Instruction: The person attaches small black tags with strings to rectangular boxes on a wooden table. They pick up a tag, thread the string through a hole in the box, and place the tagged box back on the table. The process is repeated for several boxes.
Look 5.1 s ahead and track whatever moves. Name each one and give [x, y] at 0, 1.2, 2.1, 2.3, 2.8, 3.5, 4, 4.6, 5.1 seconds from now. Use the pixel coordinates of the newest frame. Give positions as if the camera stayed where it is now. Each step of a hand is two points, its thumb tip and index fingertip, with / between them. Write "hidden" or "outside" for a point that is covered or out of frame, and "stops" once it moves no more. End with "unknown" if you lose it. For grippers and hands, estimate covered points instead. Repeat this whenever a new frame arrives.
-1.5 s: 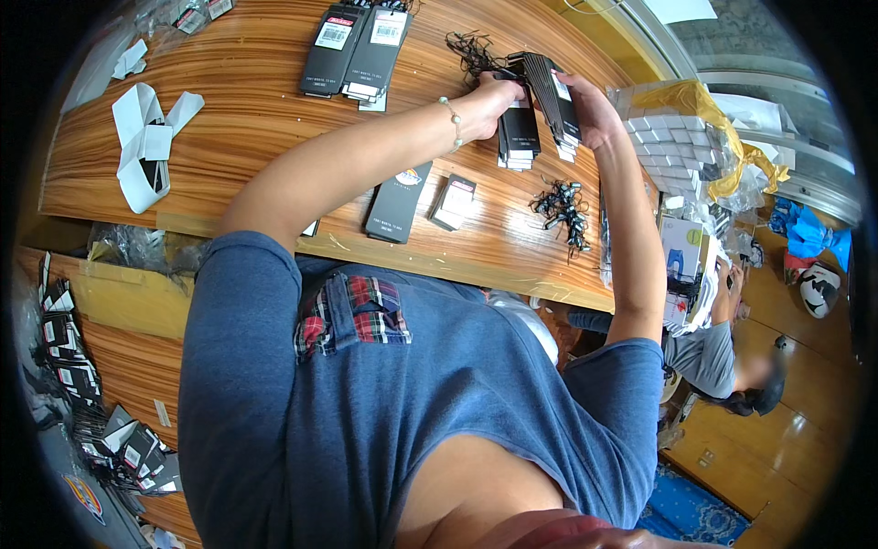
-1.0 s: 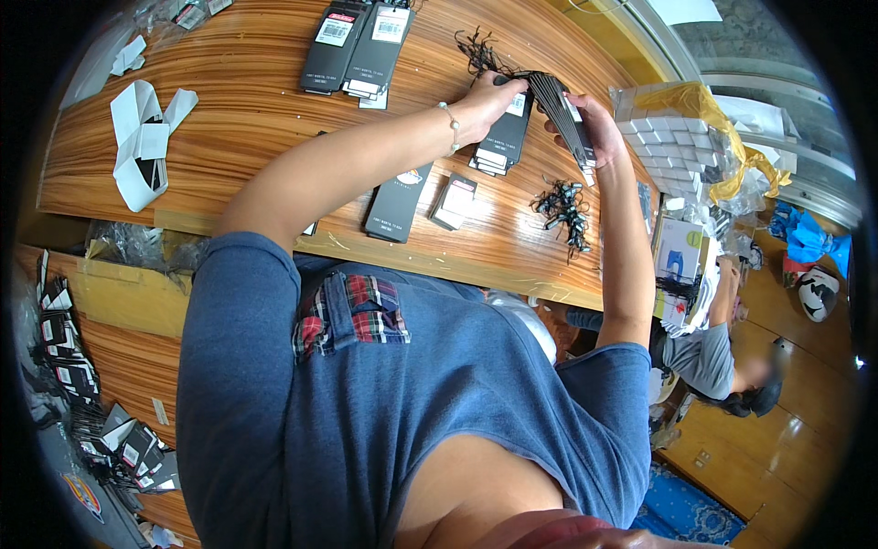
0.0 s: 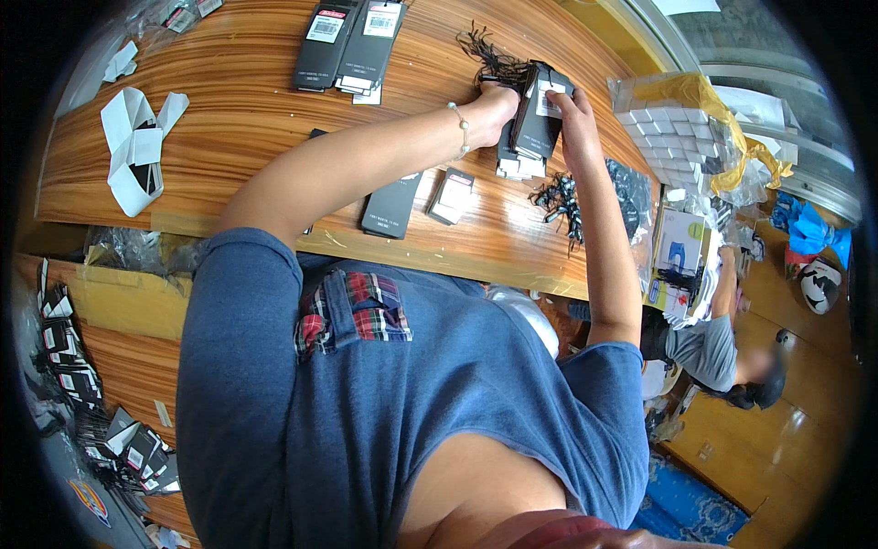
bundle of black tags with strings: [534, 118] [524, 118] [567, 101] [532, 85] [522, 88] [531, 93] [539, 104] [536, 104] [529, 98]
left hand: [520, 95]/[538, 103] [538, 66]/[503, 73] [526, 22]/[526, 26] [493, 3]/[476, 3] [508, 104]/[543, 55] [524, 105]/[551, 79] [519, 108]/[547, 77] [518, 111]/[549, 79] [517, 111]/[538, 78]
right hand: [550, 91]/[550, 85] [526, 89]/[517, 90] [553, 96]/[558, 67] [527, 103]/[549, 65] [517, 109]/[538, 63] [522, 121]/[545, 87] [574, 105]/[573, 99] [533, 121]/[556, 97] [517, 122]/[550, 84]

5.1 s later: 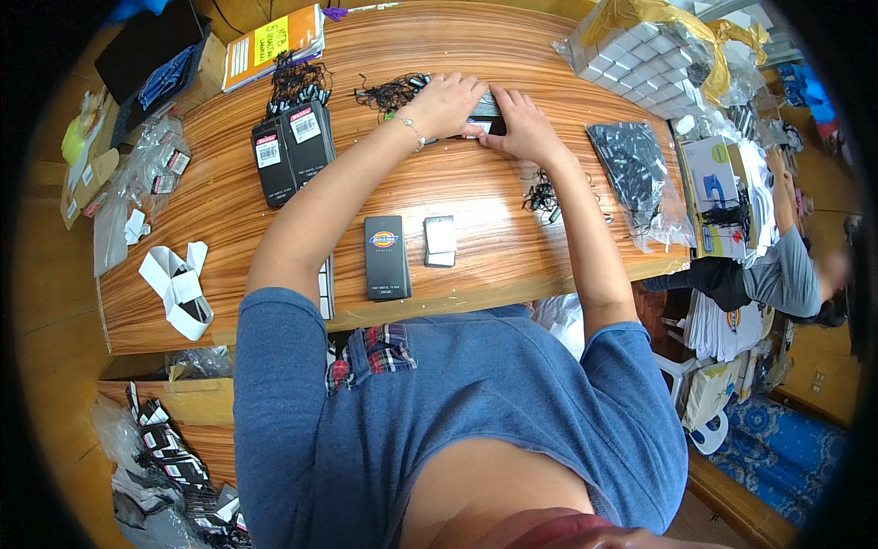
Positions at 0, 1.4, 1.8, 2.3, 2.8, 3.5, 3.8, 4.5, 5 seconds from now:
bundle of black tags with strings: [483, 110] [467, 101] [467, 101] [473, 101] [461, 103] [450, 98] [452, 96] [447, 92] [468, 101]
left hand: [478, 127]/[480, 86] [470, 128]/[457, 53] [460, 127]/[448, 62] [466, 125]/[456, 75] [459, 126]/[459, 76] [453, 121]/[455, 59] [460, 116]/[454, 50] [438, 57]/[406, 36] [424, 61]/[397, 44]
right hand: [485, 138]/[494, 86] [480, 127]/[490, 88] [478, 126]/[485, 83] [479, 127]/[487, 90] [465, 123]/[474, 80] [454, 122]/[460, 78] [452, 123]/[459, 74] [451, 115]/[453, 75] [448, 107]/[442, 76]

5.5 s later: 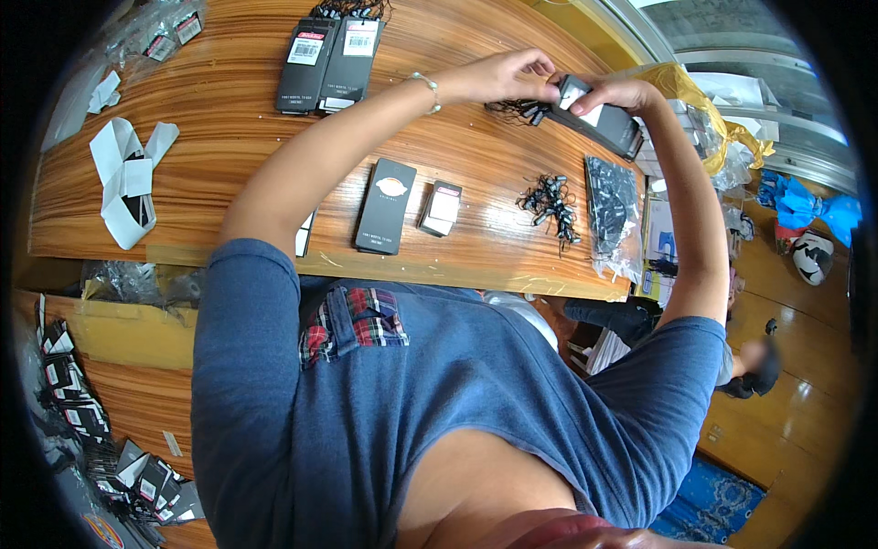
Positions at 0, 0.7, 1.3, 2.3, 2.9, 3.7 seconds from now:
bundle of black tags with strings: [595, 119] [603, 161] [596, 173] [611, 184] [604, 185] [602, 183]
left hand: [553, 99]/[553, 74] [558, 110]/[556, 113] [568, 136]/[570, 130] [579, 145]/[584, 131] [572, 119]/[570, 110] [551, 175]/[588, 128]
right hand: [570, 108]/[556, 97] [618, 134]/[563, 150] [625, 161]/[551, 146] [642, 170]/[575, 140] [632, 174]/[568, 150] [633, 163]/[570, 162]

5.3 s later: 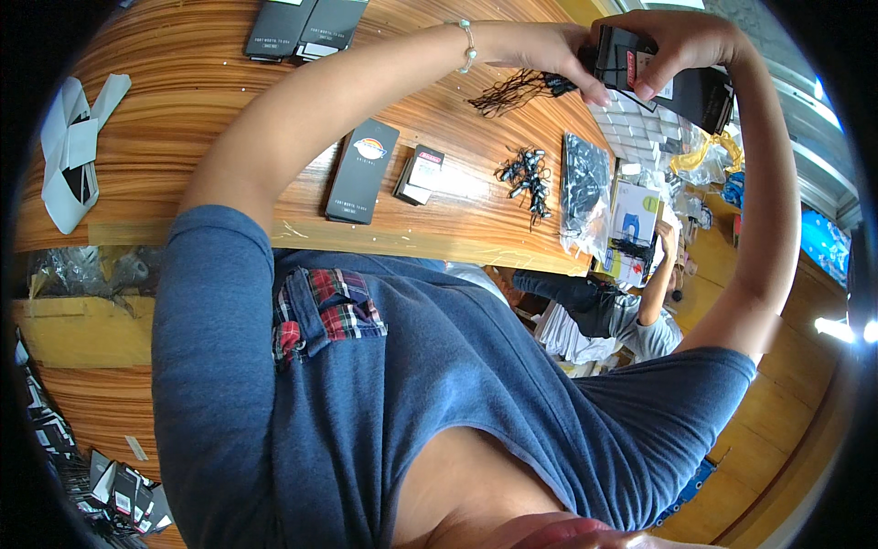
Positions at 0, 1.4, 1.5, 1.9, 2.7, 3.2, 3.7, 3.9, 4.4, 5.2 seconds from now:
bundle of black tags with strings: [661, 80] [636, 114] [626, 106] [506, 45] [386, 31] [375, 29] [364, 27] [366, 28] [365, 28] [376, 26]
left hand: [608, 113]/[608, 93] [559, 29]/[522, 27] [558, 4]/[523, 2] outside outside outside outside outside outside outside
right hand: [643, 104]/[598, 50] [643, 112]/[603, 83] [636, 100]/[594, 74] [510, 18]/[487, 9] [378, 3]/[396, 4] [364, 0]/outside outside outside outside outside

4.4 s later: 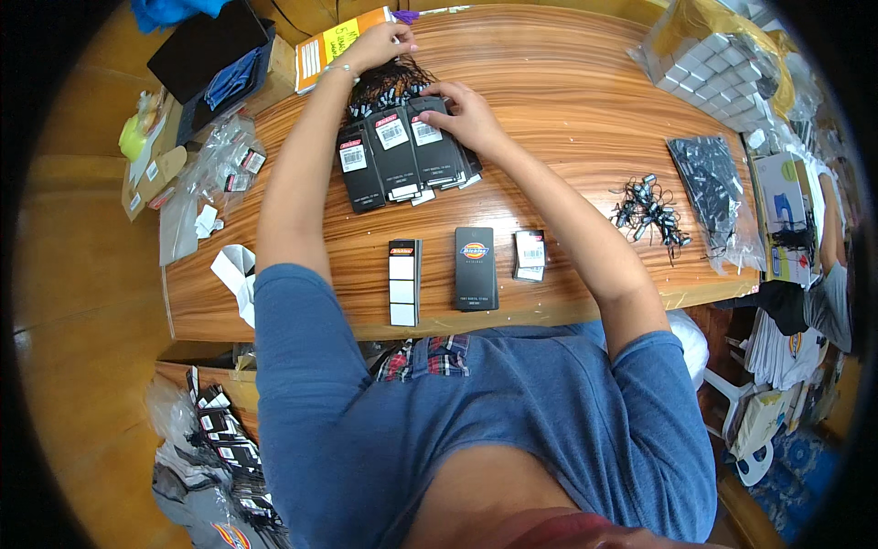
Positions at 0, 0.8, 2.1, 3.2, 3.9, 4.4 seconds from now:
left hand: [418, 52]/[409, 51] [413, 88]/[409, 91] [442, 58]/[418, 62] [342, 154]/[308, 137] [366, 139]/[371, 136] [358, 163]/[301, 142]
right hand: [423, 117]/[425, 95] [422, 118]/[426, 95] [448, 109]/[458, 91] [456, 129]/[465, 115] [439, 113]/[432, 123] [478, 122]/[488, 100]

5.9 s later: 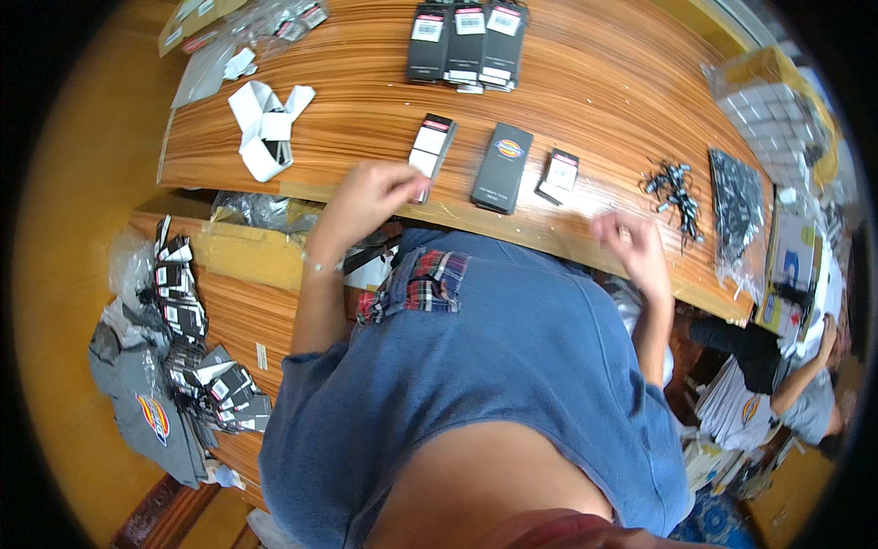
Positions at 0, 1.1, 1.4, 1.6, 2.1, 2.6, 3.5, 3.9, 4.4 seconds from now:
black logo tag: [502, 166] [502, 166] [502, 166] [500, 166] [501, 164] [504, 160] [522, 169] [539, 168] [545, 194]
small barcode tag: [560, 176] [560, 176] [560, 176] [556, 173] [560, 172] [561, 173] [526, 157] [542, 154] [552, 185]
black tag string: hidden hidden hidden hidden hidden hidden hidden [670, 213] [694, 191]
left hand: [416, 196]/[417, 195] [466, 173]/[458, 161] [495, 159]/[496, 114] [492, 166]/[501, 116] [494, 161]/[496, 117] [506, 131]/[503, 122] [517, 156]/[519, 124] [529, 147]/[531, 113] [545, 177]/[548, 157]
right hand: [602, 233]/[599, 233] [592, 185]/[597, 169] [567, 164]/[573, 140] [565, 173]/[569, 147] [563, 171]/[571, 154] [567, 167]/[565, 152] [607, 165]/[610, 149] [670, 213]/[673, 207] [711, 187]/[707, 178]

